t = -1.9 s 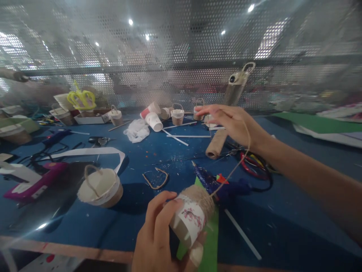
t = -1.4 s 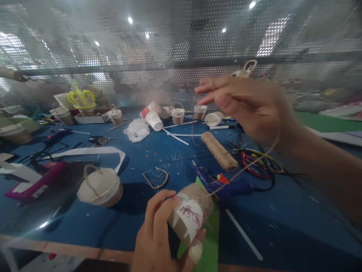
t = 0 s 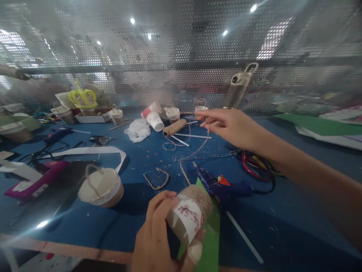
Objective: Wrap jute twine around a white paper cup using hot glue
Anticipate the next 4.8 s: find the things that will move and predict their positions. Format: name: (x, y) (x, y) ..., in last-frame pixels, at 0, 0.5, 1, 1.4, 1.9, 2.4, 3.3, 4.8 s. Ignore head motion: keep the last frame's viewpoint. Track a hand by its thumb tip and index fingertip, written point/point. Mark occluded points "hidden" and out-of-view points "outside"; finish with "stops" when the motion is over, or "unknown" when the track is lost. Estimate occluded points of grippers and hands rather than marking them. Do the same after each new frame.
white paper cup partly wrapped in twine: (190, 213) (193, 215) (196, 217) (193, 219) (192, 218) (193, 218) stops
left hand: (187, 224)/(176, 201) (198, 228)/(179, 200) (198, 230)/(185, 204) (196, 230)/(184, 203) (195, 229)/(183, 203) (194, 230)/(183, 204) (200, 231)/(191, 206) (200, 229)/(189, 199)
right hand: (208, 124)/(195, 115) (241, 190)/(219, 182) (214, 188)/(207, 184) (197, 194)/(201, 197) (208, 206)/(216, 211) (208, 209)/(215, 212) (213, 211)/(217, 216) (217, 224)/(216, 231)

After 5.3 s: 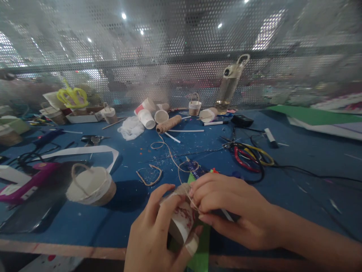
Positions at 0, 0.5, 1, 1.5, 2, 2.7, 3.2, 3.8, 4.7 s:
blue hot glue gun: (212, 173) (212, 173) (212, 173) (212, 173) (213, 178) (213, 183) (225, 170) (258, 151) (220, 161)
left hand: (188, 222)/(181, 199) (189, 223)/(183, 201) (188, 224)/(182, 201) (188, 221)/(177, 194) (179, 221)/(175, 198) (185, 224)/(177, 198) (186, 225)/(177, 197) (184, 221)/(176, 197) (184, 219)/(173, 196)
right hand: (202, 215)/(203, 222) (201, 216)/(204, 222) (204, 219)/(202, 224) (202, 216)/(199, 225) (204, 196)/(200, 197) (232, 185)/(210, 175) (236, 178)/(225, 170) (248, 161)/(242, 177) (205, 172)/(207, 173)

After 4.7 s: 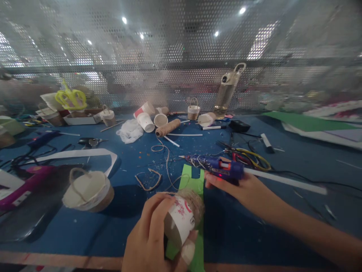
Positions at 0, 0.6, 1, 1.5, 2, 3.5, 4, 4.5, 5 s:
white paper cup partly wrapped in twine: (183, 215) (176, 211) stops
blue hot glue gun: (221, 167) (248, 209) (249, 215) (249, 216) (246, 215) (246, 216) (245, 214) (247, 216) (247, 216)
left hand: (185, 226)/(174, 202) (172, 222)/(172, 201) (174, 219)/(173, 200) (172, 219)/(173, 200) (171, 219)/(173, 201) (174, 219)/(173, 201) (172, 219)/(174, 200) (173, 217)/(170, 198) (173, 222)/(169, 196)
right hand: (206, 178)/(207, 178) (228, 210)/(244, 207) (233, 212)/(245, 210) (233, 215)/(246, 212) (229, 214)/(245, 212) (226, 210)/(245, 211) (224, 209)/(243, 210) (230, 212)/(247, 214) (227, 211)/(245, 213)

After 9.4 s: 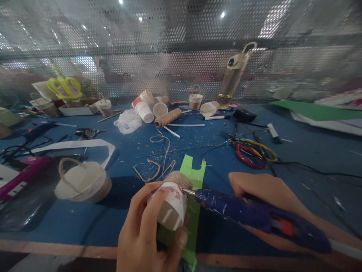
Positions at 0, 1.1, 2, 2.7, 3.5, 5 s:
white paper cup partly wrapped in twine: (173, 200) (169, 197) (182, 200) stops
blue hot glue gun: (256, 213) (254, 212) (199, 162) stops
left hand: (173, 215)/(166, 193) (175, 210)/(156, 187) (168, 218)/(179, 195) (172, 216)/(172, 193) (176, 216)/(173, 195) (181, 217)/(171, 186)
right hand: (237, 210)/(254, 208) (239, 208)/(252, 206) (203, 193)/(192, 177) (200, 194)/(204, 197) (201, 195)/(206, 201) (206, 207)/(208, 218)

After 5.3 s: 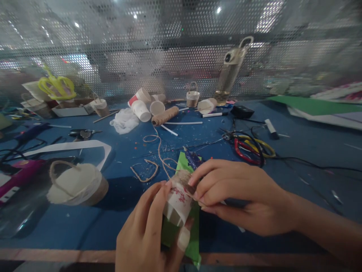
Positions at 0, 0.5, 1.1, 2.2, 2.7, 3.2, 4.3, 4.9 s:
white paper cup partly wrapped in twine: (179, 198) (179, 198) (179, 198) (176, 197) (178, 196) (182, 198) (180, 211) (180, 211)
left hand: (179, 219)/(166, 187) (179, 218)/(165, 188) (180, 217)/(166, 186) (178, 220)/(164, 189) (160, 211)/(158, 215) (162, 215)/(162, 218) (156, 213)/(165, 193) (164, 210)/(157, 195)
right hand: (205, 206)/(206, 216) (204, 207)/(206, 214) (205, 211)/(208, 222) (202, 192)/(190, 194) (199, 201)/(179, 185) (194, 228)/(181, 178) (197, 254)/(183, 183) (193, 239)/(179, 183)

